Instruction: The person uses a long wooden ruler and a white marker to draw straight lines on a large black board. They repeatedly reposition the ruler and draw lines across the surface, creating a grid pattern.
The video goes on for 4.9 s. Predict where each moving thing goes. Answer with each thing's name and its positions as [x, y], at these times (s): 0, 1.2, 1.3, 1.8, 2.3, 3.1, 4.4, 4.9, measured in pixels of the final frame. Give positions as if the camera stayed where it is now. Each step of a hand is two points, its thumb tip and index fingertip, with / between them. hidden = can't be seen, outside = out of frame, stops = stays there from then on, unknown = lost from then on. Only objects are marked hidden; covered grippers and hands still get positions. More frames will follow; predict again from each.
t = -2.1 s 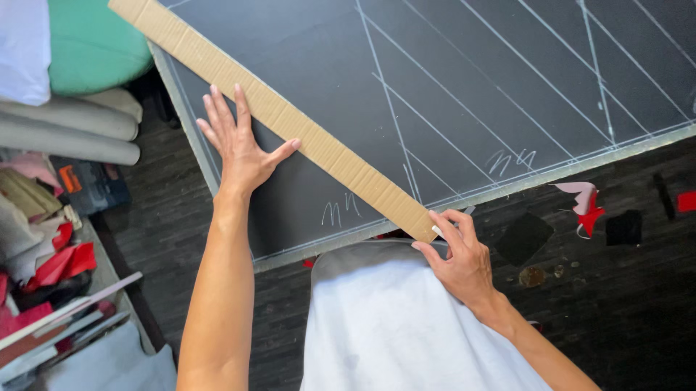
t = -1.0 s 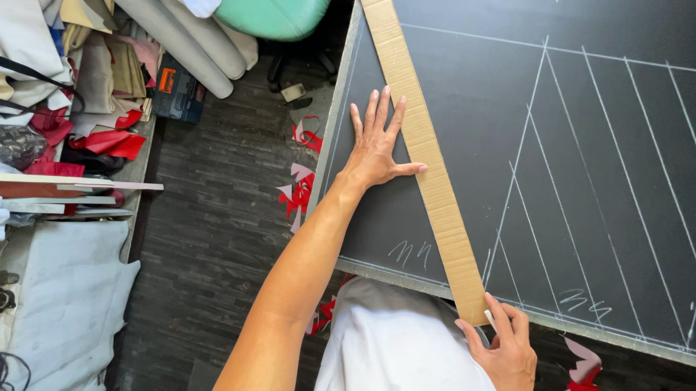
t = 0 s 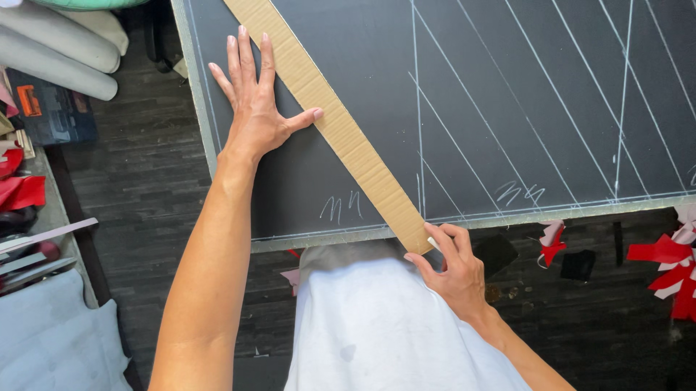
long brown cardboard ruler: [324, 106] [303, 115] [293, 110] [293, 112] [298, 109] [314, 108] [312, 99] [309, 91]
white chalk marker: [435, 244] [414, 260] [407, 257] [405, 253] [414, 249] [353, 130] [442, 247] [358, 201]
left hand: [321, 122]/[262, 37] [307, 140]/[257, 61] [302, 136]/[246, 59] [307, 135]/[255, 55] [316, 153]/[258, 68] [329, 151]/[274, 65] [325, 145]/[277, 81] [327, 140]/[279, 69]
right hand: [409, 260]/[429, 225] [392, 273]/[411, 241] [401, 264]/[407, 240] [410, 257]/[408, 240] [407, 249]/[413, 233] [369, 144]/[365, 126] [450, 264]/[448, 241] [367, 231]/[362, 205]

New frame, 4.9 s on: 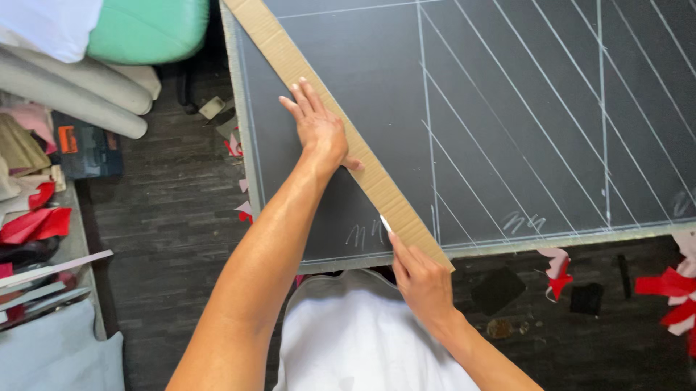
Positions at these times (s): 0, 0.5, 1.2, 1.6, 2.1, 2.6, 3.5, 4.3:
long brown cardboard ruler: [341, 133] [346, 134] [355, 140] [352, 148] [338, 146] [333, 134] [352, 105] [350, 115]
white chalk marker: [388, 228] [423, 272] [379, 206] [276, 87] [365, 203] [430, 223] [457, 197] [448, 204]
left hand: [356, 174]/[315, 114] [363, 175]/[321, 112] [324, 112]/[296, 49] [328, 109]/[316, 93] [310, 127]/[300, 72] [330, 134]/[300, 85] [355, 134]/[323, 66] [353, 135]/[321, 67]
right hand: [396, 256]/[392, 231] [428, 298]/[427, 275] [387, 238]/[383, 212] [277, 117]/[274, 92] [360, 241]/[358, 215] [404, 266]/[425, 233] [428, 241]/[446, 206] [419, 245]/[437, 211]

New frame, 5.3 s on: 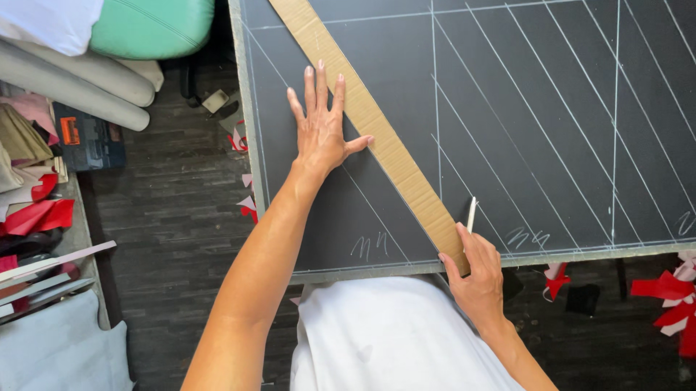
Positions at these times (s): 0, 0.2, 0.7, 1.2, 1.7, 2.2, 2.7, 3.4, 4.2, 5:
white chalk marker: [471, 215] [468, 214] [453, 197] [407, 143] [363, 85] [447, 220] [461, 196] [456, 198] [453, 200] [394, 117]
left hand: [371, 145]/[337, 76] [382, 151]/[335, 72] [382, 161]/[333, 75] [379, 161]/[336, 74] [371, 160]/[332, 75] [373, 162]/[322, 76] [382, 143]/[341, 65] [384, 146]/[340, 66] [385, 148]/[341, 68] [377, 151]/[334, 70]
right hand: [442, 258]/[462, 224] [440, 255]/[458, 221] [457, 227]/[457, 205] [422, 160]/[416, 142] [382, 101]/[365, 88] [435, 265]/[448, 232] [439, 240]/[455, 206] [437, 243]/[452, 209] [434, 245]/[448, 213] [413, 133]/[403, 118]

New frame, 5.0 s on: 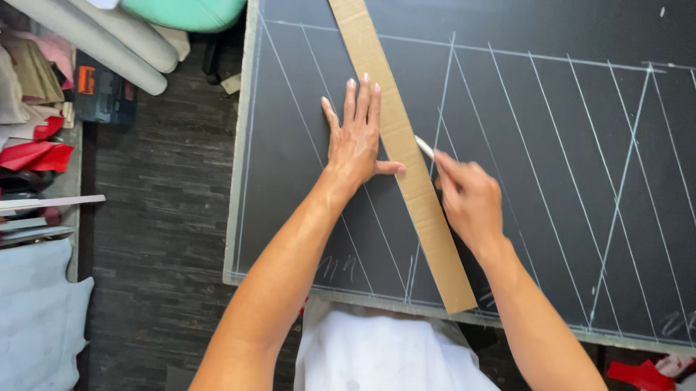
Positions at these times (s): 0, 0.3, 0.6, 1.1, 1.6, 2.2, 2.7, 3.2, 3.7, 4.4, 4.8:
long brown cardboard ruler: [400, 147] [396, 133] [398, 140] [417, 147] [417, 150] [417, 146] [415, 146] [411, 138] [403, 115] [381, 136] [378, 127]
white chalk marker: [426, 149] [382, 37] [463, 216] [498, 259] [493, 261] [492, 260] [450, 164] [406, 57] [486, 211] [457, 242] [460, 240]
left hand: [400, 177]/[370, 86] [400, 180]/[369, 89] [400, 181]/[371, 91] [424, 182]/[400, 94] [420, 183]/[400, 95] [421, 183]/[399, 94] [419, 185]/[398, 96] [414, 184]/[395, 96] [408, 160]/[386, 71] [380, 165]/[350, 80] [380, 162]/[354, 77]
right hand: [444, 169]/[436, 151] [393, 48]/[384, 37] [485, 247]/[473, 222] [459, 296]/[490, 269] [456, 300]/[486, 271] [456, 302]/[485, 273] [462, 193]/[462, 171] [419, 73]/[413, 62] [471, 243]/[486, 216] [423, 282]/[455, 253] [423, 279]/[455, 252]

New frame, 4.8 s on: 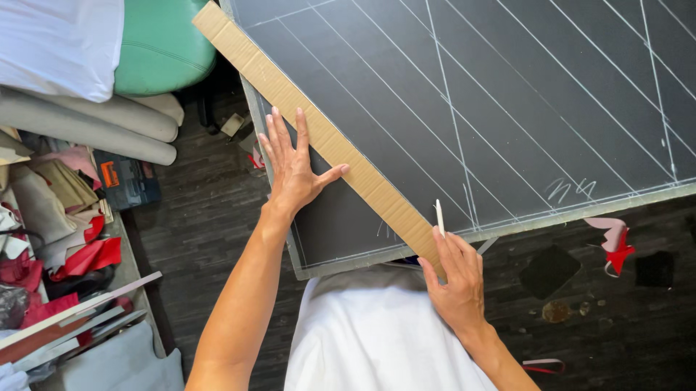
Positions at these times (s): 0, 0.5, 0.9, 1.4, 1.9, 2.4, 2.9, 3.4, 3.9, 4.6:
long brown cardboard ruler: [329, 144] [330, 146] [330, 143] [326, 146] [328, 148] [345, 172] [326, 159] [321, 156] [308, 170] [311, 169]
white chalk marker: [439, 217] [437, 221] [438, 221] [439, 223] [390, 219] [389, 231] [387, 241] [432, 232] [417, 247] [418, 247]
left hand: [348, 173]/[296, 111] [349, 173]/[297, 112] [335, 151]/[299, 111] [330, 155]/[281, 96] [330, 159]/[283, 99] [327, 146]/[305, 119] [315, 151]/[302, 120] [337, 173]/[290, 116] [324, 201]/[267, 149] [328, 200]/[270, 145]
right hand: [420, 265]/[436, 229] [420, 266]/[434, 231] [420, 265]/[435, 232] [420, 266]/[434, 232] [399, 251]/[394, 227] [321, 202]/[322, 196] [401, 277]/[399, 254] [408, 274]/[425, 242] [403, 287]/[410, 254] [403, 286]/[412, 253]

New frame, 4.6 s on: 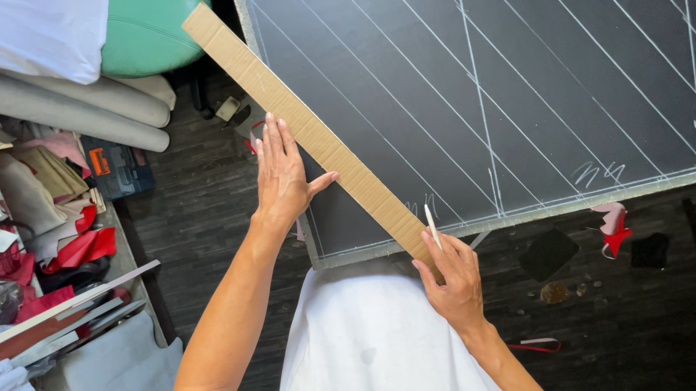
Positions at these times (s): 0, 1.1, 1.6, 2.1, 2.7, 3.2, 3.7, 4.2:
long brown cardboard ruler: [322, 144] [318, 149] [334, 167] [332, 166] [324, 146] [302, 151] [302, 151] [310, 164]
white chalk marker: [432, 225] [411, 223] [351, 216] [379, 237] [428, 226] [416, 234] [416, 233] [410, 235]
left hand: [338, 177]/[279, 120] [336, 186]/[294, 118] [331, 158]/[312, 134] [327, 166]/[311, 136] [341, 186]/[292, 120] [343, 206]/[297, 137] [343, 207]/[296, 138] [338, 210]/[302, 147]
right hand: [416, 264]/[426, 231] [415, 258]/[410, 232] [359, 244]/[351, 217] [393, 270]/[384, 243] [407, 274]/[417, 233] [399, 282]/[404, 238] [401, 279]/[404, 236] [410, 270]/[397, 242]

